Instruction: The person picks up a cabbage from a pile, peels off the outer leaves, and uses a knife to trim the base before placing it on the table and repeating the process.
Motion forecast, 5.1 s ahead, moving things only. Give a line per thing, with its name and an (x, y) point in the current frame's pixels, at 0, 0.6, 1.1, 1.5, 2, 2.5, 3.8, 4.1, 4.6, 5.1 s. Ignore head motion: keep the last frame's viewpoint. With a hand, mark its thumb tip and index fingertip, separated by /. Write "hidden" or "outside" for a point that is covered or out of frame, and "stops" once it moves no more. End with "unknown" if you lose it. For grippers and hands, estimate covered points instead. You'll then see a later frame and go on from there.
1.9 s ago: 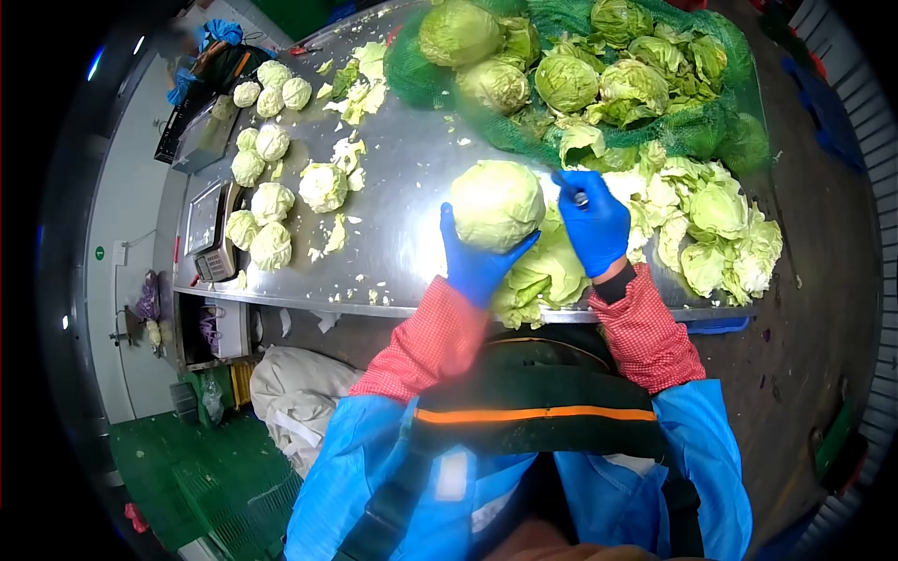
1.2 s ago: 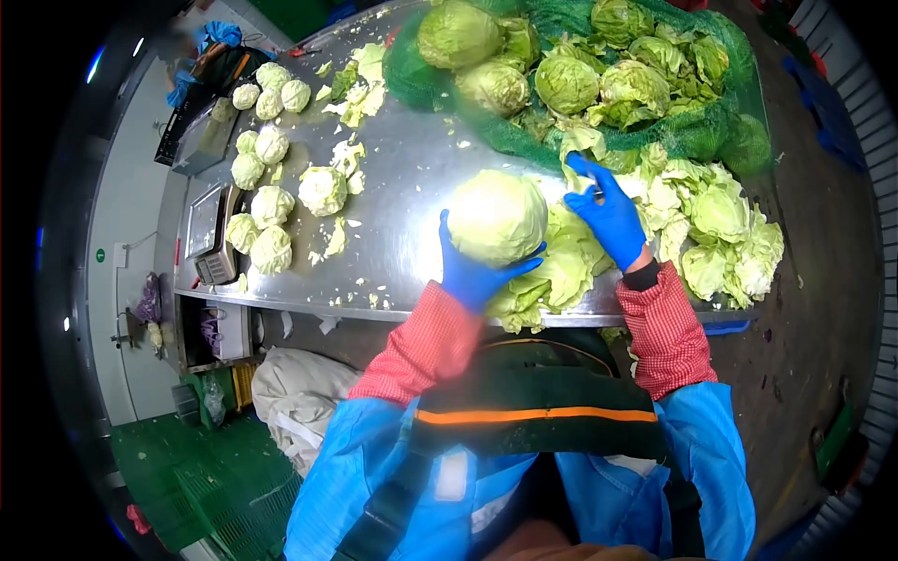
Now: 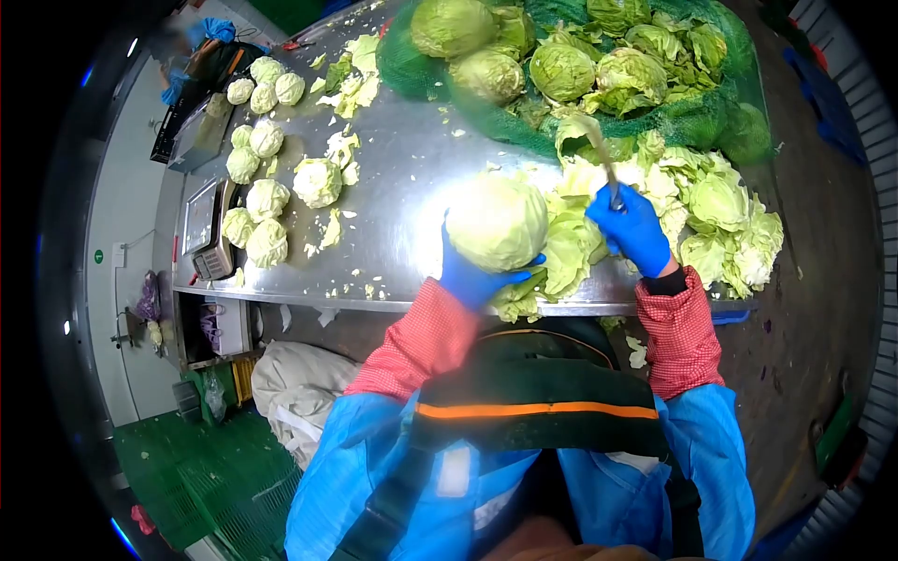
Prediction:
pale green cabbage: (497, 222) (503, 215) (534, 201) (528, 203) (486, 225) (489, 211) (493, 198) (489, 193) (522, 185) (492, 215)
narrow-bladed knife: (612, 180) (536, 194) (550, 207) (564, 179) (566, 188) (536, 171) (541, 214) (525, 281) (567, 162) (507, 209)
left hand: (524, 252)/(512, 200) (516, 254)/(469, 190) (559, 227)/(503, 175) (541, 237)/(501, 177) (459, 217)/(462, 203) (440, 192)/(477, 184) (451, 186)/(490, 175) (437, 181)/(489, 167) (508, 235)/(470, 175) (501, 238)/(459, 200)
right hand: (582, 221)/(583, 205) (534, 215)/(533, 213) (571, 227)/(572, 227) (550, 190)/(569, 187) (558, 204)/(569, 193) (516, 217)/(525, 178) (554, 256)/(545, 246) (551, 307)/(539, 296) (556, 186)/(546, 177) (529, 229)/(526, 222)

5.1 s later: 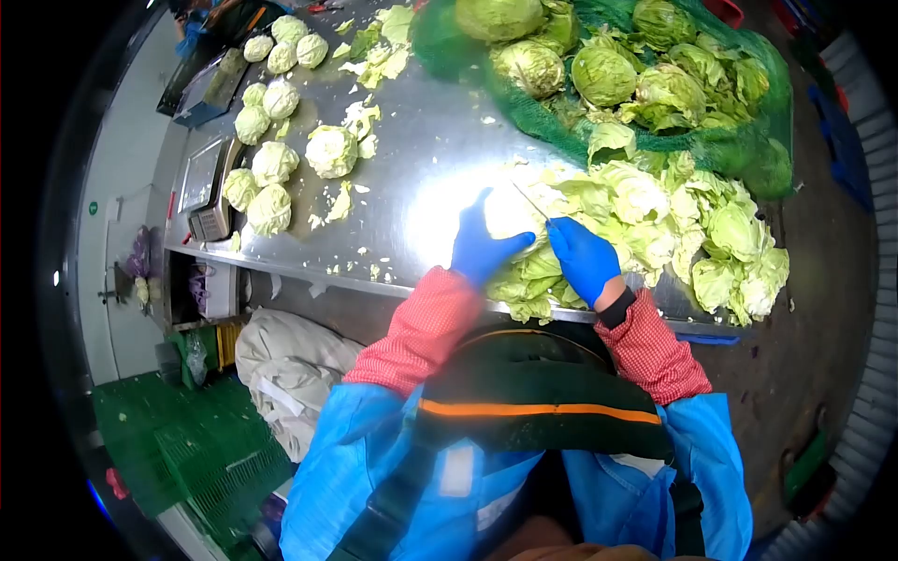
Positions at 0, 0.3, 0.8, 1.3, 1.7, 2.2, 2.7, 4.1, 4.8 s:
pale green cabbage: (515, 210) (413, 193) (300, 206) stops
narrow-bladed knife: (539, 209) hidden hidden hidden hidden (817, 203) (747, 108) (622, 216) hidden
leafy green cabbage: hidden hidden (735, 120) (735, 120) (735, 120) (735, 120) (734, 127) (604, 182) (646, 176)
pile of loose cabbage leaves: (652, 231) (652, 231) (675, 227) (731, 237) (743, 233) (749, 216) (716, 223) stops
left hand: (526, 237)/(487, 191) (375, 197)/(403, 187) (592, 189)/(565, 167) (718, 290)/(720, 233) (750, 232)/(749, 222) (736, 180)/(723, 167) (707, 124)/(711, 142) (610, 215)/(562, 150) (655, 208)/(633, 142)
right hand: (559, 233)/(556, 224) (555, 233)/(551, 221) (520, 282)/(523, 272) (652, 279)/(652, 256) (724, 261)/(731, 247) (809, 194)/(811, 185) (742, 116)/(754, 126) (638, 213)/(628, 206) (656, 210)/(653, 209)

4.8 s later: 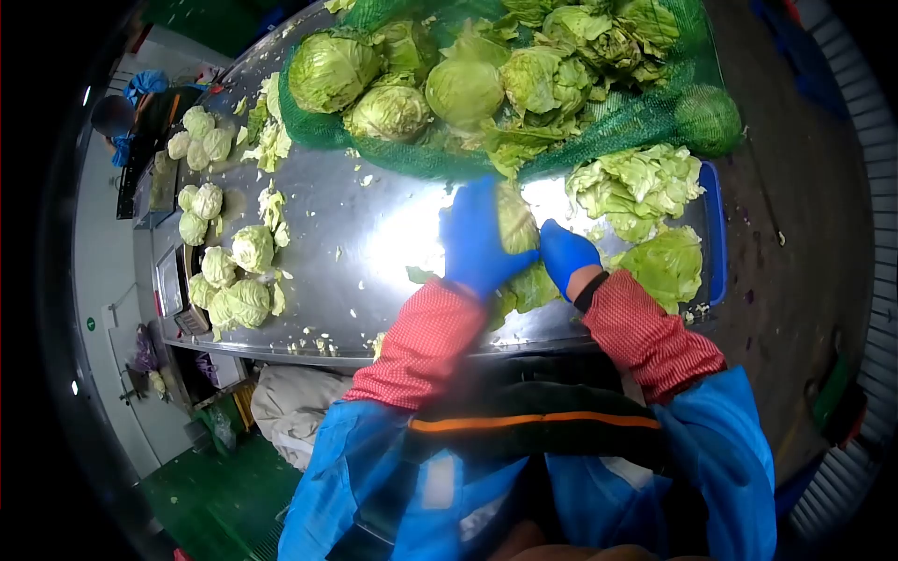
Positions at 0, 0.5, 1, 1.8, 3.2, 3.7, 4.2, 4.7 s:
narrow-bladed knife: hidden hidden (471, 231) (463, 229) (522, 208) (515, 224) (508, 241) (487, 290)
leafy green cabbage: (502, 224) (505, 238) (450, 295) (443, 307) (426, 303) (425, 313) (427, 294) (441, 276)
cabbage base slice: hidden hidden (407, 282) (392, 275) (308, 333) stops
left hand: (534, 246)/(487, 183) (527, 263)/(498, 196) (469, 287)/(411, 233) (446, 311)/(417, 247) (422, 300)/(402, 255) (431, 324)/(423, 268) (427, 294)/(397, 265) (449, 267)/(410, 234)
right hand: (547, 238)/(546, 235) (543, 240)/(544, 234) (459, 258)/(473, 237) (475, 243)/(480, 233) (520, 245)/(527, 227) (444, 305)/(465, 258) (510, 271)/(519, 260) (502, 307)/(508, 287)

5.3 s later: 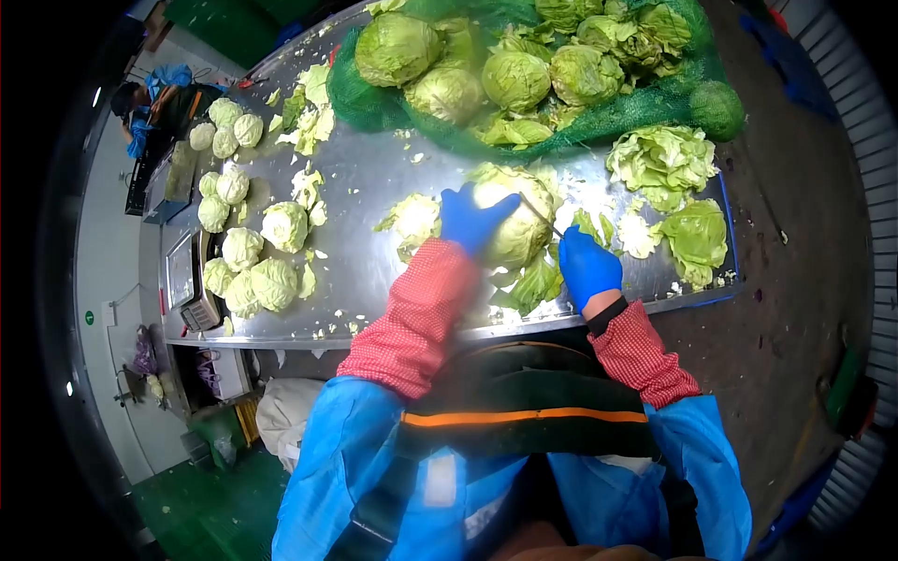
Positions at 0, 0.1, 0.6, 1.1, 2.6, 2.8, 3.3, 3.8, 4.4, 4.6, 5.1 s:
narrow-bladed knife: (544, 219) (551, 209) (545, 195) (548, 170) hidden (505, 192) (502, 182) (549, 189) (521, 208) (535, 211) (529, 211)
leafy green cabbage: (511, 219) (513, 218) (511, 217) (524, 224) (500, 251) (507, 255) (504, 258) (512, 255) (497, 254) (491, 253) (504, 248)
left hand: (519, 201)/(472, 187) (518, 198)/(473, 187) (516, 203)/(470, 187) (531, 223)/(485, 188) (506, 275)/(480, 202) (512, 276)/(481, 199) (511, 286)/(466, 212) (524, 218)/(489, 200) (501, 242)/(496, 206) (481, 232)/(478, 207) (508, 274)/(493, 207)
right hand: (570, 242)/(572, 226) (572, 229)/(577, 214) (558, 217)/(564, 223) (551, 193)/(562, 183) (503, 239)/(512, 189) (510, 229)/(517, 202) (515, 203)/(522, 193) (531, 218)/(549, 204) (519, 243)/(529, 224) (547, 243)/(549, 237) (522, 235)/(537, 202)

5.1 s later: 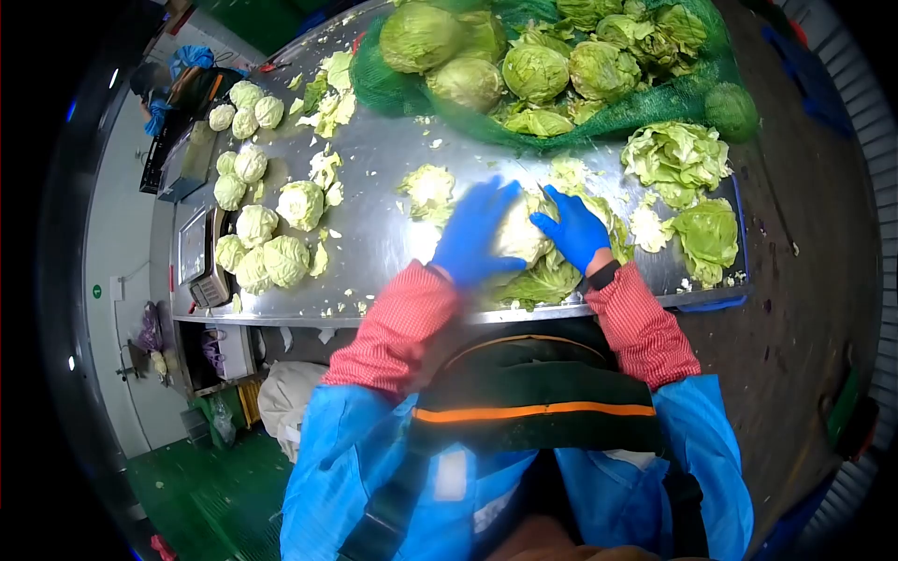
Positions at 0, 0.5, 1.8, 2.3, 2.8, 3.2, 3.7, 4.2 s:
narrow-bladed knife: (543, 196) (539, 205) (531, 220) (511, 185) (526, 183) (537, 181) (516, 196) (531, 177)
leafy green cabbage: (518, 230) (518, 203) (501, 222) (493, 234) (490, 234) (487, 229) (490, 237) (465, 228)
left hand: (520, 255)/(508, 188) (537, 216)/(490, 165) (513, 235)/(490, 181) (500, 264)/(478, 198) (498, 238)/(477, 190) (480, 218)/(470, 190) (513, 228)/(502, 197) (437, 193)/(469, 190)
right hand: (535, 219)/(551, 189) (563, 234)/(564, 223) (565, 236)/(569, 235) (513, 190)/(525, 182) (514, 220)/(534, 188) (529, 205)/(537, 184) (514, 229)/(521, 204) (520, 199)/(526, 188)

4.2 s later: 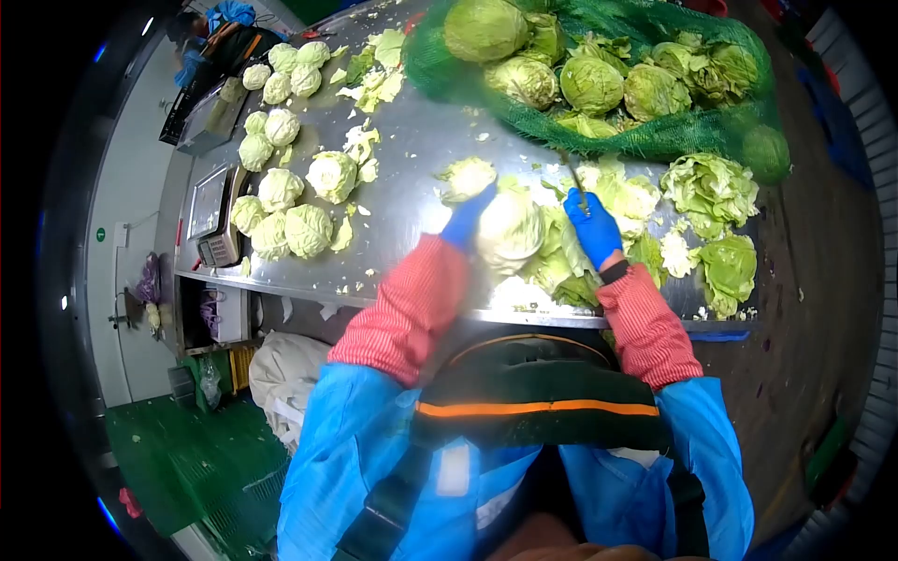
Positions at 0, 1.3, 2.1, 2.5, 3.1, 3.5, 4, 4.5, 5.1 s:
narrow-bladed knife: (578, 187) hidden (597, 203) (587, 203) (571, 203) (579, 194) (513, 197) (539, 186) (602, 199)
leafy green cabbage: (509, 226) (572, 195) (532, 232) (538, 240) (537, 240) (510, 233) (509, 231) (520, 221) (513, 210)
left hand: (488, 186)/(518, 188) (591, 222)/(545, 158) (543, 233)/(507, 193) (557, 260)/(514, 187) (544, 248)/(528, 196) (485, 210)/(501, 203) (488, 202)/(515, 197) (493, 203)/(507, 192) (472, 193)/(516, 187)
right hand: (566, 206)/(570, 196) (613, 205)/(615, 204) (584, 210)/(595, 191) (574, 199)/(577, 189) (568, 231)/(578, 210) (578, 222)/(588, 213) (527, 230)/(536, 192) (535, 230)/(559, 182) (583, 206)/(602, 167)

